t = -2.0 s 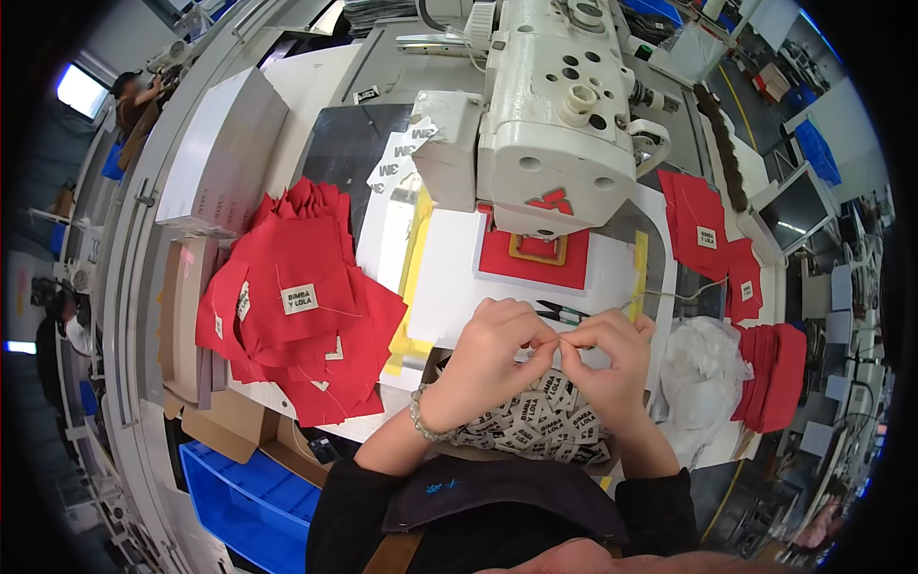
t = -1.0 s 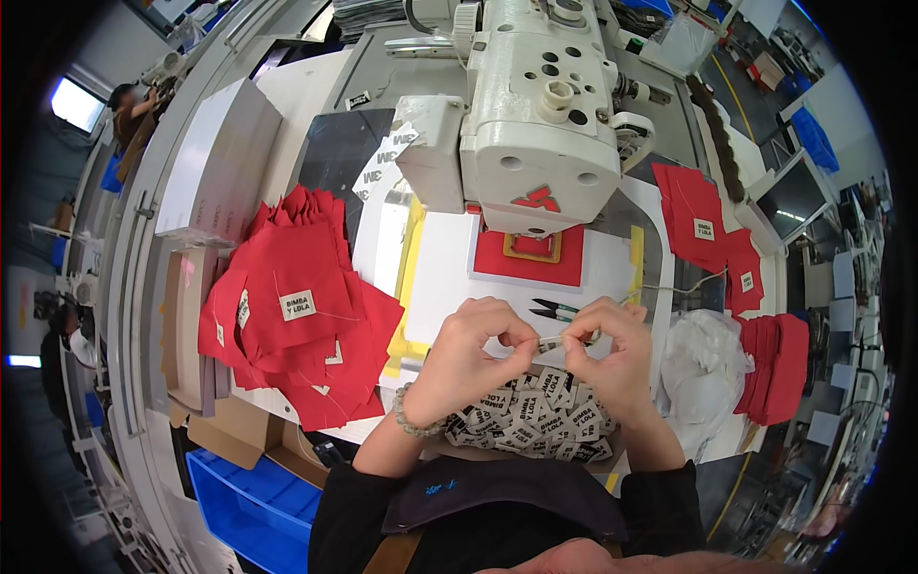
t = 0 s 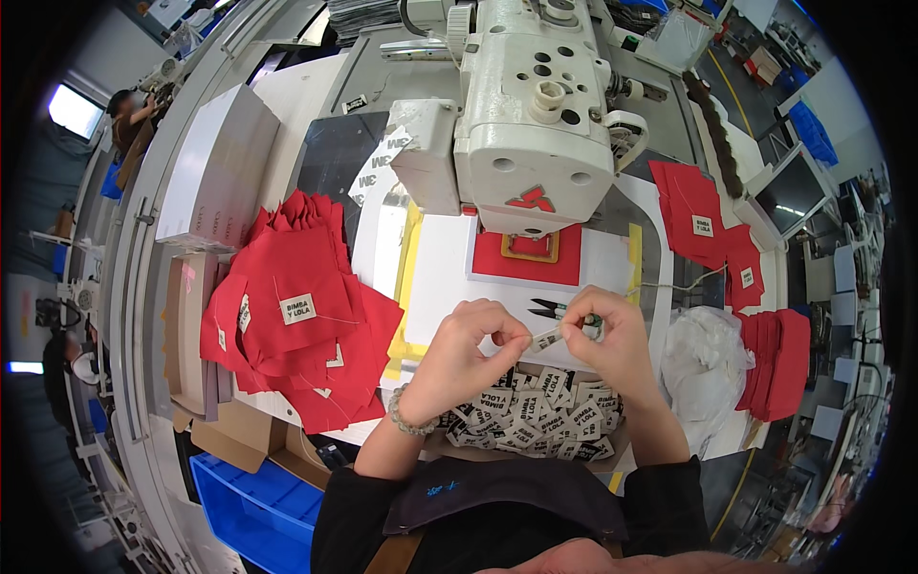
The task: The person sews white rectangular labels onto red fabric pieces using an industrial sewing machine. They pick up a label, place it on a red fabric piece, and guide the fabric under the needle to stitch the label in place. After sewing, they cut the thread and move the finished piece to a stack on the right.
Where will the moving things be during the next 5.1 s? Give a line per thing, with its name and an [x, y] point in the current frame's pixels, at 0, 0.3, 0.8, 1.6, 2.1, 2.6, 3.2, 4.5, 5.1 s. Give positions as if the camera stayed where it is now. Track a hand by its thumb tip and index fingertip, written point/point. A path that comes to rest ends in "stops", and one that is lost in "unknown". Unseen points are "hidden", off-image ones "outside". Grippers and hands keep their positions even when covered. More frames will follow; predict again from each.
white BIMBA Y LOLA label: [546, 339] [544, 322] [535, 325] [546, 320] [547, 320] [541, 306] [532, 252] [533, 245] [534, 245]
left hand: [524, 344]/[520, 344] [521, 324]/[514, 326] [493, 291]/[514, 291] [531, 311]/[536, 285] [527, 326]/[530, 276] [519, 311]/[515, 268] [473, 301]/[482, 269] [513, 286]/[515, 248] [510, 277]/[525, 251]
right hand: [563, 334]/[570, 333] [553, 333]/[550, 311] [554, 326]/[557, 308] [562, 318]/[565, 300] [563, 318]/[565, 295] [562, 310]/[565, 282] [549, 251]/[549, 244] [546, 239]/[548, 230] [549, 240]/[552, 227]

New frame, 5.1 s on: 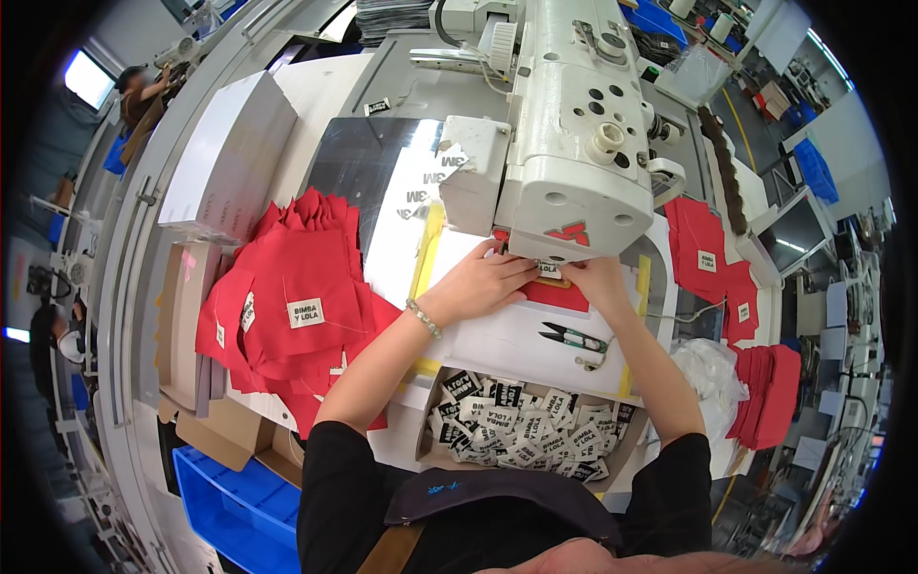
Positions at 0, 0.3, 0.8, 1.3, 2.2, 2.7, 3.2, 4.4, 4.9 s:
left hand: [520, 298]/[537, 274] [524, 303]/[538, 273] [529, 305]/[538, 274] [527, 312]/[540, 274] [519, 304]/[510, 257] stops
right hand: [561, 264]/[565, 252] [576, 277]/[572, 265] [573, 295]/[562, 281] [586, 283]/[575, 269] [545, 300]/[536, 275] stops

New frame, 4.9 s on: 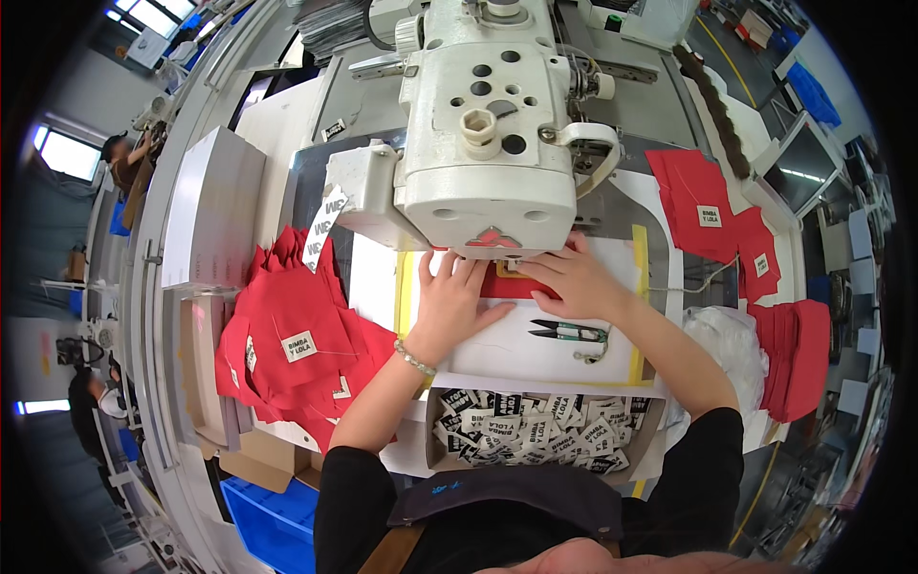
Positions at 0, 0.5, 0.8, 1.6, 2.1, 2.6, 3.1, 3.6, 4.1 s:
white BIMBA Y LOLA label: [514, 265] [514, 265] [514, 265] [514, 265] [514, 265] [484, 266] [496, 267] stops
left hand: [508, 305]/[485, 253] [505, 290]/[478, 253] [507, 290]/[481, 247] [482, 303]/[458, 253] [479, 303]/[464, 250] [481, 284]/[486, 271] [485, 282]/[500, 271] [493, 280]/[503, 271] [490, 281]/[491, 271]
right hand: [538, 292]/[525, 271] [537, 276]/[525, 253] [540, 277]/[529, 256] [535, 297]/[516, 276] [536, 296]/[521, 275] [537, 297]/[524, 277] [550, 284]/[528, 272] [551, 283]/[531, 270] [558, 285]/[534, 271]

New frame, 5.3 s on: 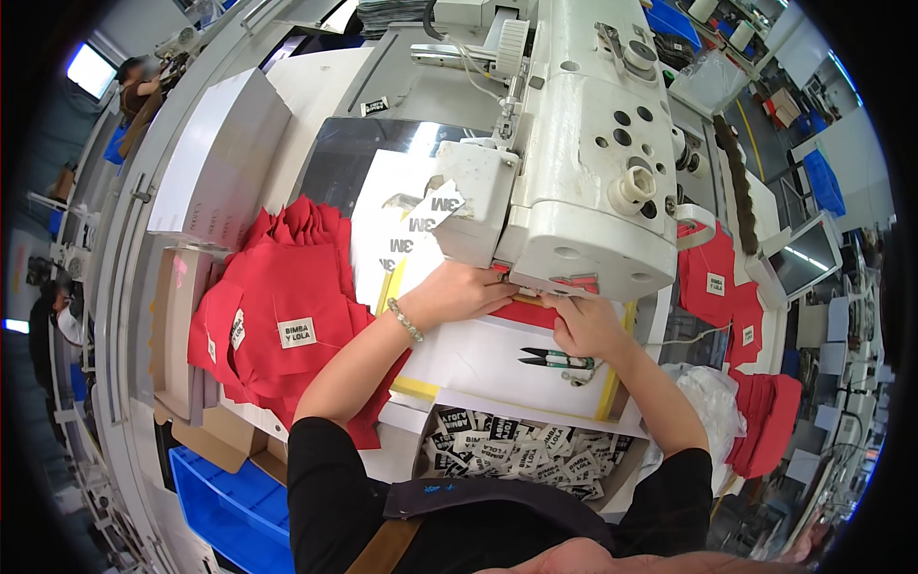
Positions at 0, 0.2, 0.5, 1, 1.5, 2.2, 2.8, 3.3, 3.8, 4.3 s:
white BIMBA Y LOLA label: [529, 291] [530, 292] [531, 292] [532, 292] [530, 290] [536, 288] [540, 286] [544, 286] [544, 287] [530, 332]
red fabric piece: [529, 304] [529, 304] [529, 304] [529, 304] [529, 304] [529, 304] [544, 298] [546, 299] [546, 303] [535, 327]
left hand: [504, 301]/[509, 292] [506, 301]/[517, 292] [502, 301]/[517, 293] [498, 300]/[517, 292] [498, 297]/[519, 289] [498, 281]/[502, 268] [480, 301]/[488, 277] [493, 310]/[498, 292] [488, 315]/[504, 301] [470, 357]/[491, 347]
right hand: [563, 318]/[548, 297] [564, 317]/[549, 297] [564, 317]/[548, 298] [557, 321]/[543, 303] [562, 321]/[554, 308] [565, 301]/[564, 296] [584, 325]/[584, 320] [585, 320]/[584, 317] [592, 334]/[586, 325] [585, 380]/[583, 365]

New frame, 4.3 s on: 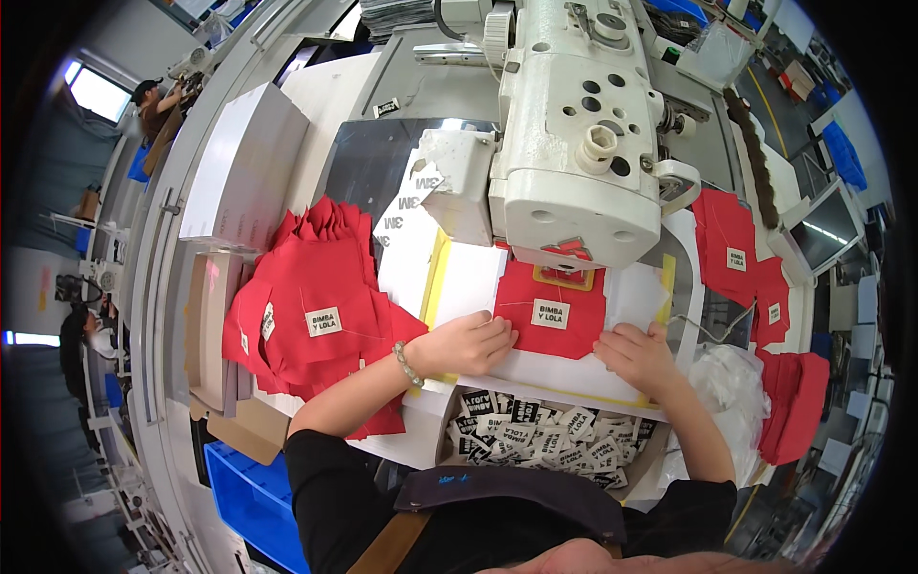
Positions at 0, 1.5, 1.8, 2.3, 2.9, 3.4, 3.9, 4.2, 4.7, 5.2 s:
white BIMBA Y LOLA label: [549, 314] [475, 338] [477, 346] hidden hidden [526, 405] [548, 399] [552, 396] [551, 388] [300, 309]
red fabric piece: [551, 307] [463, 322] [464, 330] [447, 304] [454, 309] [526, 368] [553, 358] [551, 383] [557, 367] [306, 290]
green and black thread snips: hidden [551, 309] [531, 297] [592, 332] [608, 371] stops
left hand: [491, 342]/[512, 331] [442, 393]/[457, 383] [444, 392]/[456, 383] [404, 274]/[409, 276] [416, 290]/[420, 289] [475, 454]/[471, 432] [481, 412]/[485, 409] [482, 407]/[485, 411] [479, 396]/[489, 394] [261, 332]/[255, 315]
right hand: [607, 362]/[604, 346] [573, 315]/[554, 288] [552, 305]/[542, 284] [590, 337]/[596, 308] [551, 365]/[493, 402] [575, 381]/[541, 354] [600, 391]/[563, 368] [601, 383]/[565, 361] [596, 389]/[568, 359] [610, 440]/[589, 405]

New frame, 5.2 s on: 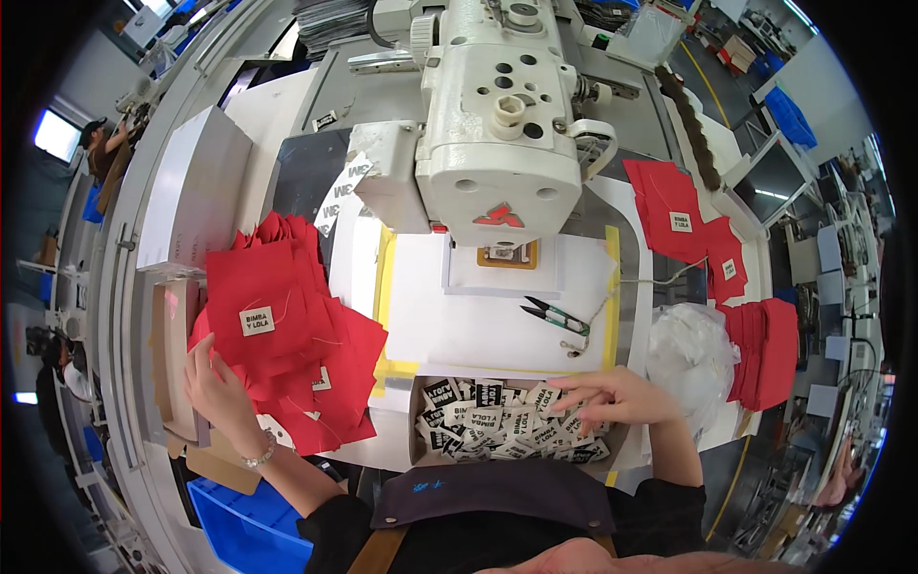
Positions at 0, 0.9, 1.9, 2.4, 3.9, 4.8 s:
thin white backing square: hidden [606, 269] [523, 348] [523, 361] hidden [507, 276]
left hand: [223, 350]/[215, 334] [480, 338]/[487, 314] [501, 353]/[510, 323] [499, 362]/[510, 334] [473, 312]/[479, 305] [498, 332]/[508, 272]
right hand: [582, 412]/[554, 381] [599, 279]/[604, 274] [537, 340]/[532, 338] [525, 345]/[519, 351] [579, 298]/[580, 296] [540, 303]/[534, 271]

